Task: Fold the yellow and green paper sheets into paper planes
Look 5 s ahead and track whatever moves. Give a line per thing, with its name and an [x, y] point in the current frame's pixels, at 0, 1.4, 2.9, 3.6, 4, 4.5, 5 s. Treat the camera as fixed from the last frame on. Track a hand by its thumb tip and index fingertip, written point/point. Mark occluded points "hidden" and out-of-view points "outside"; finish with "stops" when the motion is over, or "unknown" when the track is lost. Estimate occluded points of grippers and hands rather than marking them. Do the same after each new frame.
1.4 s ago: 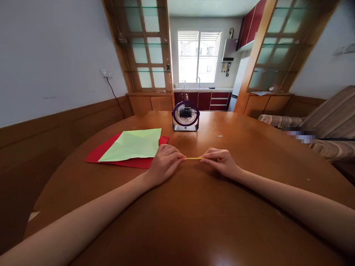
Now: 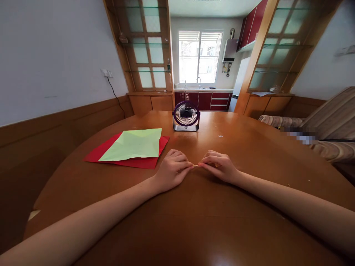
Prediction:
yellow folded paper plane: [195, 166] [195, 165] [196, 163] [199, 163] [200, 161] [200, 157] [202, 156]
left hand: [193, 167]/[194, 169] [192, 164]/[193, 168] [194, 163]/[193, 167] [189, 160]/[188, 164] [184, 156]/[183, 161] [185, 154]/[180, 159] [187, 157]/[185, 152]
right hand: [202, 166]/[200, 167] [201, 165]/[199, 168] [203, 163]/[202, 165] [204, 158]/[204, 161] [205, 155]/[206, 158] [207, 152]/[208, 154] [207, 150]/[208, 153]

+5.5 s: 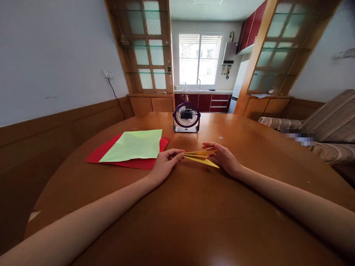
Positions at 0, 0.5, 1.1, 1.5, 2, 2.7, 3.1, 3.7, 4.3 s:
yellow folded paper plane: [202, 157] [197, 158] [198, 162] [200, 167] [200, 170] [201, 172] [201, 172] [202, 170] [202, 165]
left hand: [185, 154]/[185, 153] [187, 156]/[186, 155] [188, 165]/[188, 166] [190, 169]/[190, 171] [191, 168]/[188, 170] [192, 167]/[192, 171] [193, 169]/[192, 170] [191, 165]/[190, 168] [187, 163]/[191, 164]
right hand: [215, 145]/[204, 146] [205, 161]/[203, 156] [202, 164]/[199, 164] [202, 167]/[200, 167] [199, 166]/[198, 166] [200, 167]/[199, 171] [200, 167]/[199, 167] [201, 166]/[204, 170] [205, 158]/[201, 158]

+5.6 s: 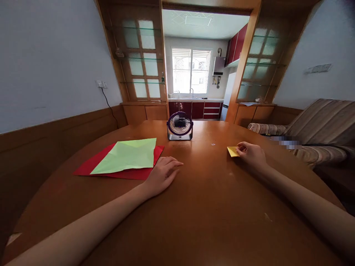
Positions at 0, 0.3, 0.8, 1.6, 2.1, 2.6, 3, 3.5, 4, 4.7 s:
green paper sheet: [130, 155] [130, 155] [130, 155] [130, 155] [130, 155] [128, 151] [134, 152] [170, 157] [179, 157] [184, 160]
left hand: [177, 169]/[183, 166] [178, 170]/[184, 167] [178, 170]/[184, 169] [177, 170]/[184, 169] [170, 163]/[177, 161] [151, 167]/[153, 160] [154, 163]/[156, 165] [172, 180]/[176, 183] [165, 177]/[165, 177] [175, 179]/[183, 173]
right hand: [237, 149]/[236, 148] [237, 152]/[236, 149] [235, 152]/[236, 149] [206, 150]/[206, 152] [198, 164]/[196, 166] [198, 164]/[196, 166] [197, 164]/[196, 166] [199, 164]/[191, 153] [198, 168]/[195, 169] [195, 166]/[191, 166]

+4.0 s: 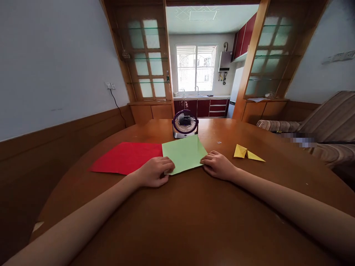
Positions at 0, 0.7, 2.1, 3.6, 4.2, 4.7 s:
green paper sheet: [184, 154] [190, 158] [189, 173] [194, 171] [195, 161] [193, 158]
left hand: [171, 174]/[171, 174] [181, 177]/[189, 171] [186, 176]/[180, 161] [174, 179]/[184, 169] [178, 169]/[178, 173] [177, 165]/[175, 152]
right hand: [204, 166]/[201, 167] [200, 164]/[197, 163] [200, 183]/[192, 163] [216, 175]/[207, 170] [218, 169]/[215, 173] [217, 164]/[213, 156]

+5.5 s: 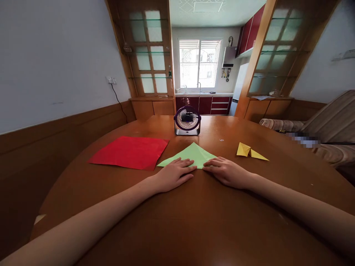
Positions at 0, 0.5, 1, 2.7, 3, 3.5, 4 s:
left hand: [192, 176]/[198, 168] [193, 179]/[199, 168] [178, 169]/[175, 175] [166, 159]/[158, 171] [167, 160]/[158, 170] [164, 158]/[154, 169] [167, 154]/[163, 159]
right hand: [213, 173]/[201, 171] [211, 175]/[199, 170] [221, 172]/[223, 176] unknown

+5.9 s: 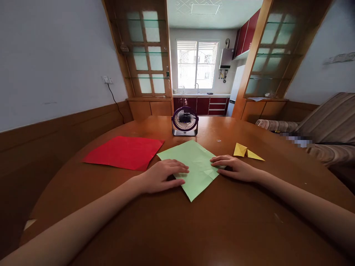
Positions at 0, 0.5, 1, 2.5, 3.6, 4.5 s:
green paper sheet: [192, 165] [195, 166] [195, 160] [194, 161] [200, 159] [201, 159]
left hand: [184, 183]/[190, 175] [173, 175]/[181, 168] [179, 175]/[181, 175] [178, 164]/[175, 162] [179, 164]/[178, 155] [182, 168]/[181, 161]
right hand: [219, 173]/[210, 167] [224, 179]/[212, 163] [225, 170]/[214, 169] [208, 155]/[207, 153] [199, 144]/[199, 145] [199, 138]/[202, 142]

